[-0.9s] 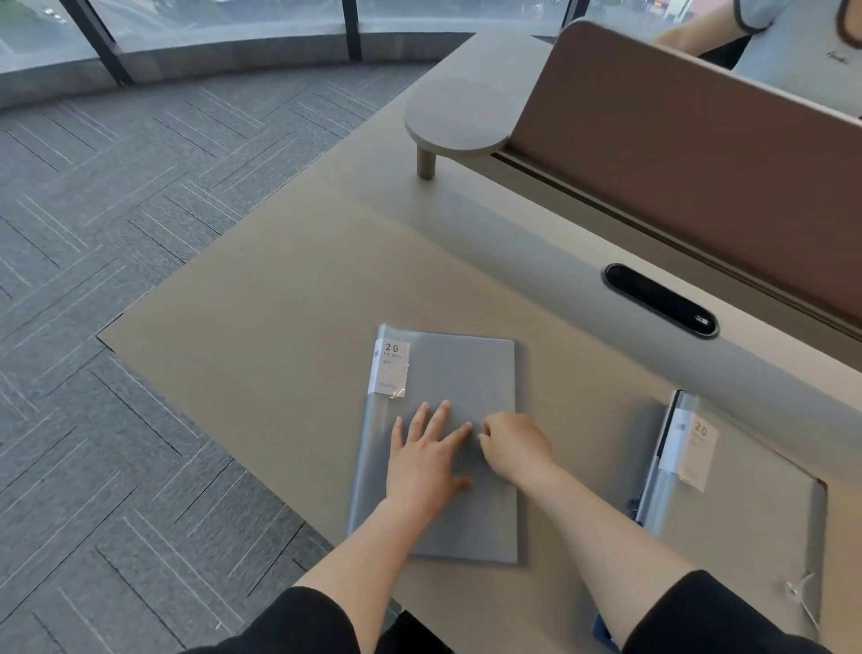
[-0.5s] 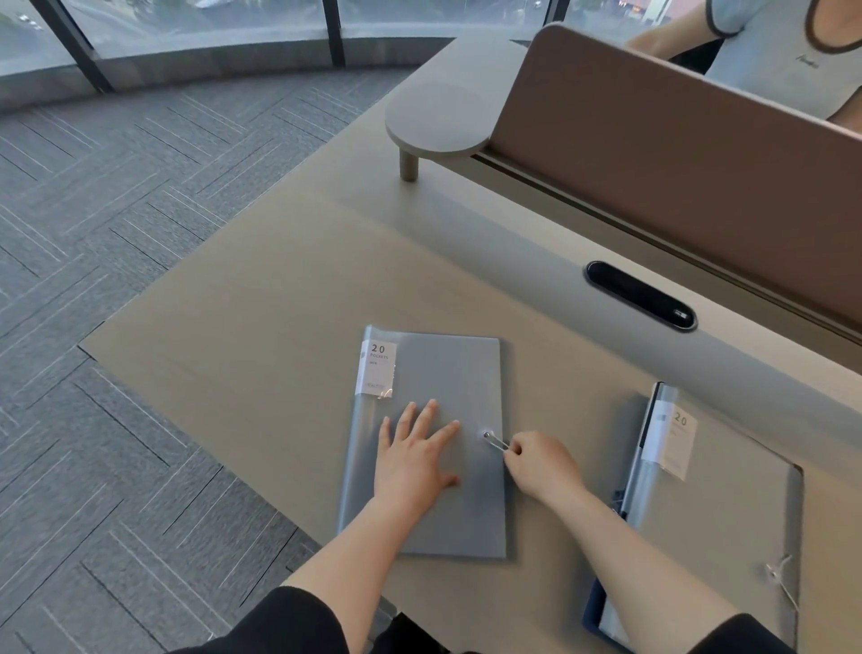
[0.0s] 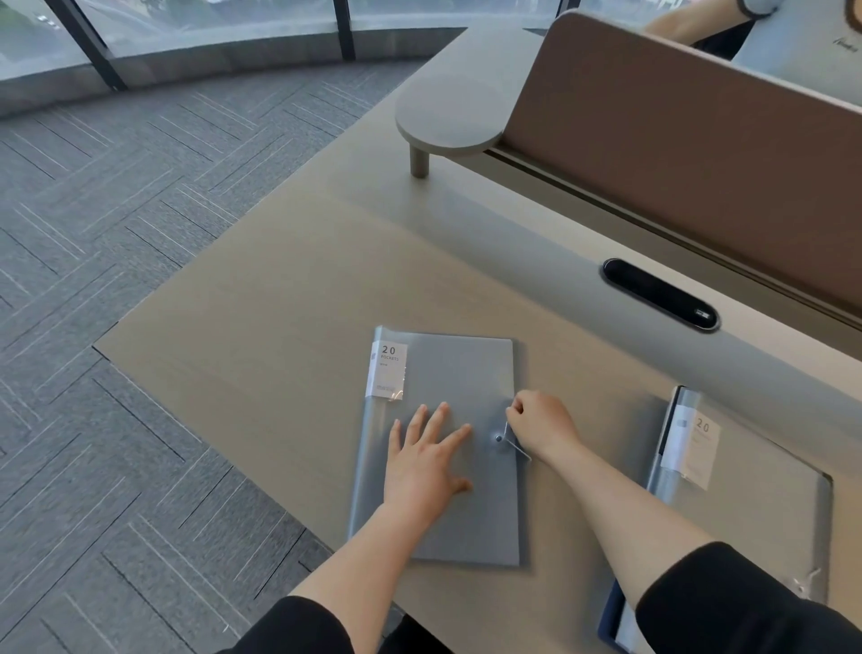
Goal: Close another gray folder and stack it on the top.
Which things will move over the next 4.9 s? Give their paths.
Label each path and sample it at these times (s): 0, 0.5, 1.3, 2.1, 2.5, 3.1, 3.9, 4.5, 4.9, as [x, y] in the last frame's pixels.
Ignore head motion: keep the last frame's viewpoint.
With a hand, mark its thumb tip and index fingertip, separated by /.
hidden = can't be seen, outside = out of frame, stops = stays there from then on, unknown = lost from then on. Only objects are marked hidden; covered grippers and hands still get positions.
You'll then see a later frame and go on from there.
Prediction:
gray translucent folder: [440, 444] [443, 447] [442, 451] [718, 530] [744, 564] [736, 564] [737, 562] [736, 560] [753, 564]
stack of gray and blue folders: [738, 519] [738, 519] [738, 519] [738, 519] [738, 519] [738, 519] [746, 590] [743, 590] [760, 595]
left hand: [468, 476]/[467, 419] [415, 451]/[382, 398] [381, 410]/[369, 415] [650, 478]/[634, 462] [687, 518]/[666, 490] [693, 521]/[666, 483] [720, 538]/[665, 528] [734, 532]/[664, 519] [727, 536]/[677, 526]
right hand: [520, 411]/[520, 425] [543, 430]/[534, 431] [523, 459]/[546, 462] [809, 559]/[799, 566] [838, 603]/[815, 614] [817, 598]/[805, 575] [815, 611]/[822, 626] [837, 610]/[818, 618] [851, 607]/[827, 615]

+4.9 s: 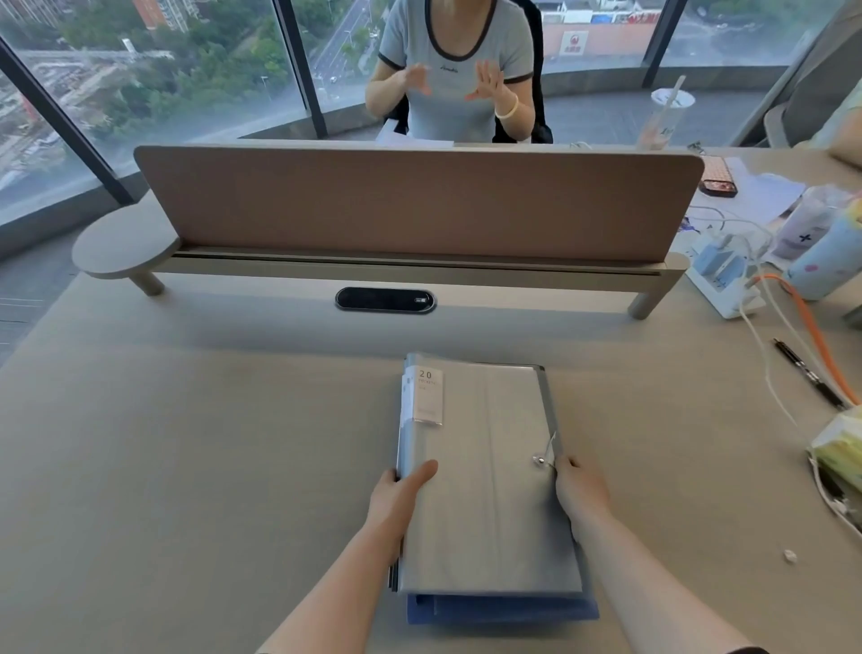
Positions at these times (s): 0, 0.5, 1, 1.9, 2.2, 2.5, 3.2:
gray translucent folder: [485, 475] [415, 456] [234, 441] [158, 449] [163, 446] [162, 446] [155, 448]
stack of gray and blue folders: [490, 496] [420, 473] [232, 456] [151, 460] [156, 458] [157, 457] [149, 459]
left hand: [439, 467]/[423, 479] [354, 449]/[357, 454] [158, 436]/[175, 441] [92, 438]/[105, 431] [100, 436]/[109, 433] [104, 434]/[108, 437] [99, 435]/[92, 423]
right hand: [564, 465]/[553, 480] [498, 439]/[485, 449] [324, 426]/[310, 436] [250, 438]/[241, 448] [253, 434]/[255, 443] [253, 433]/[251, 441] [253, 434]/[259, 453]

